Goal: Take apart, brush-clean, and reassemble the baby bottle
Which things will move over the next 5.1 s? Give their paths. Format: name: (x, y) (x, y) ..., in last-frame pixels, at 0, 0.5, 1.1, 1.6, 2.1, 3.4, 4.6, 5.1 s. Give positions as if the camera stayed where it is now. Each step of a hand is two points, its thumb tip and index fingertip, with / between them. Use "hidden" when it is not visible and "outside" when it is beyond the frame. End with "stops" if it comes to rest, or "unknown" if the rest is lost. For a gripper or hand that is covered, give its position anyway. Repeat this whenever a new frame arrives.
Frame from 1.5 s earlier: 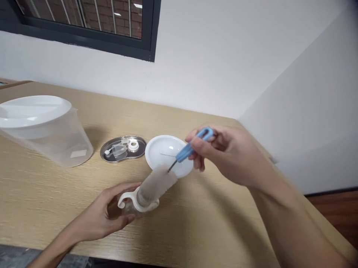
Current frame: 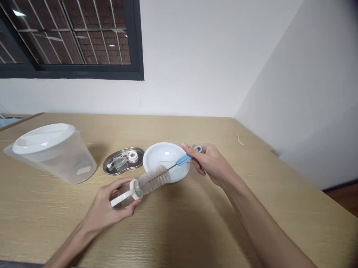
clear baby bottle with white handles: (124, 195) (129, 171) (123, 179) stops
bottle brush with blue handle: (166, 171) (166, 164) (162, 174) (162, 175) (163, 174) (161, 175) stops
left hand: (135, 199)/(135, 181) (134, 178)/(140, 163) (128, 183)/(133, 168) stops
right hand: (184, 145)/(198, 163) (194, 157)/(193, 160) (191, 170)/(190, 175) (193, 168)/(191, 170) (192, 171)/(190, 164) (190, 171)/(185, 166) (189, 169)/(184, 169) (189, 170)/(185, 170)

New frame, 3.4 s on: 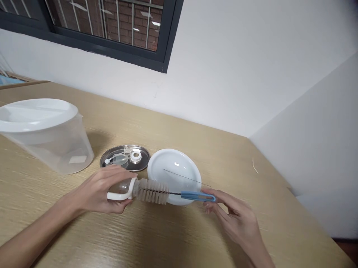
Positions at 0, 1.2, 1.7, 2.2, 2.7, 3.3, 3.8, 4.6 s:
right hand: (207, 200)/(202, 191) (206, 197)/(198, 193) (206, 197)/(198, 194) (208, 195)/(207, 212) (207, 197)/(205, 191) (210, 199)/(206, 195) (208, 196)/(207, 210) (205, 198)/(202, 190)

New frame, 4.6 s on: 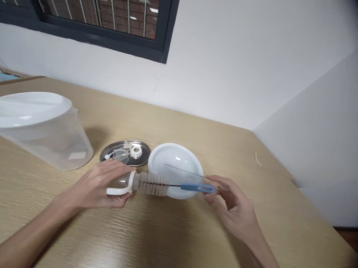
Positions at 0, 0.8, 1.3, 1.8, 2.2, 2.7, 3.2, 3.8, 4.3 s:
right hand: (207, 192)/(205, 184) (213, 190)/(209, 183) (216, 188)/(212, 183) (213, 189)/(207, 192) (208, 192)/(207, 181) (206, 192)/(202, 186) (208, 190)/(201, 191) (210, 194)/(210, 185) (216, 193)/(213, 189)

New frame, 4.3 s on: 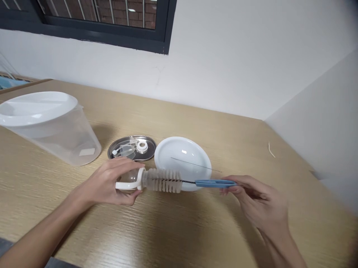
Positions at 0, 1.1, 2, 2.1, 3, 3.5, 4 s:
clear baby bottle with white handles: (129, 179) (130, 181) (130, 182) (130, 181) (129, 179) (130, 182) (126, 198)
left hand: (136, 186)/(144, 167) (136, 186)/(145, 167) (137, 186)/(146, 168) (136, 186)/(145, 169) (137, 185)/(144, 166) (137, 191)/(146, 171) (143, 193)/(141, 195)
right hand: (226, 184)/(222, 180) (215, 181)/(214, 196) (217, 180)/(214, 192) (216, 180)/(220, 200) (224, 180)/(222, 190) (219, 180)/(217, 185) (221, 181)/(216, 173)

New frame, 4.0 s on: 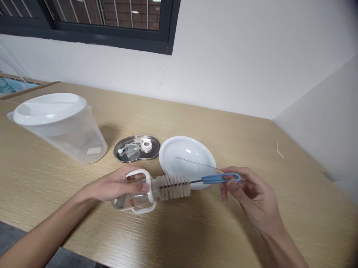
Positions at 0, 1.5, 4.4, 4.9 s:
clear baby bottle with white handles: (133, 194) (128, 188) (149, 186) (142, 181)
bottle brush with blue handle: (189, 183) hidden (216, 161) (216, 161)
left hand: (149, 189)/(147, 191) (140, 178)/(128, 182) (149, 211)/(160, 176) (143, 177)/(150, 153)

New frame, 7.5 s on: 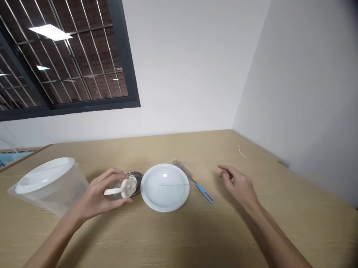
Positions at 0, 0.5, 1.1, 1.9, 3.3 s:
clear baby bottle with white handles: (121, 188) (125, 187) (129, 184) (126, 220) (127, 220)
left hand: (127, 196)/(128, 179) (156, 178)/(162, 183) (137, 196)/(138, 173) (132, 223)/(126, 202) (129, 230)/(126, 206)

